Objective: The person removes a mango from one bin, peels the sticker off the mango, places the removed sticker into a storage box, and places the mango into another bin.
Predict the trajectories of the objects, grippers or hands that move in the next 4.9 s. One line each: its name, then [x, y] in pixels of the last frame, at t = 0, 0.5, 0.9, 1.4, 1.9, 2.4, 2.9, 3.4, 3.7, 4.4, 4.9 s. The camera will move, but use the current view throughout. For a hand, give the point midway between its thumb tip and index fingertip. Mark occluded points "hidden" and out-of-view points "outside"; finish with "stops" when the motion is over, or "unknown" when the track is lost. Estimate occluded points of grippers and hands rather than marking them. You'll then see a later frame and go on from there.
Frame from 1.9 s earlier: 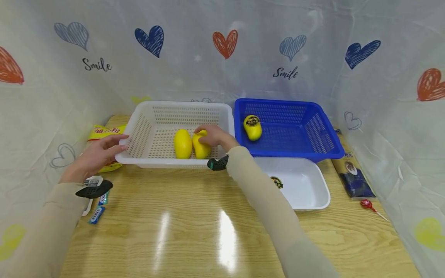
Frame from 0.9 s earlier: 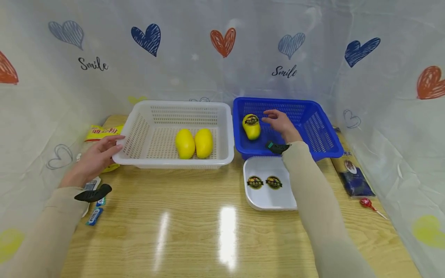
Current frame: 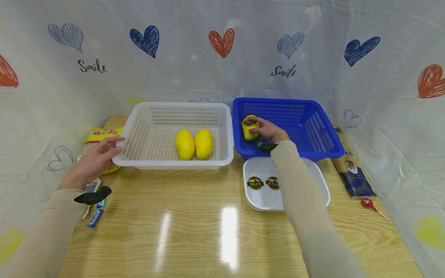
yellow mango: [250, 128] [251, 129] [258, 120] [247, 141] [220, 201] [204, 200] [205, 198] [206, 198] stops
round black and gold sticker: [250, 121] [249, 122] [256, 112] [245, 136] [216, 197] [199, 195] [202, 192] [204, 192] stops
left hand: [121, 143] [121, 143] [121, 143] [121, 143] [121, 143] [121, 143] [116, 139] [172, 182] [202, 193] [207, 191] [208, 192]
right hand: [247, 125] [247, 123] [254, 116] [246, 138] [219, 198] [200, 199] [204, 195] [208, 192] [212, 186] [210, 185] [206, 188]

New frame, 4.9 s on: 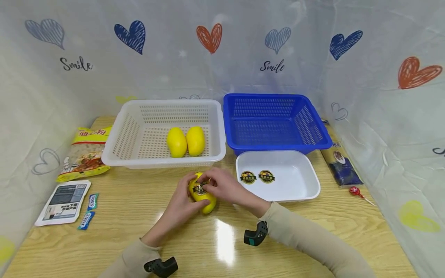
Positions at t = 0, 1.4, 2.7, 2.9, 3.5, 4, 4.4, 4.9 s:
yellow mango: [202, 194] [203, 192] [209, 195] [208, 195] [205, 196] [205, 196] [205, 186] [163, 133]
round black and gold sticker: [201, 188] [284, 173] stops
left hand: [201, 188] [200, 188] [207, 190] [198, 188] [105, 142] [108, 146] stops
right hand: [199, 185] [282, 172] [242, 176] [228, 179] [199, 195] [197, 197] [199, 181] [156, 129]

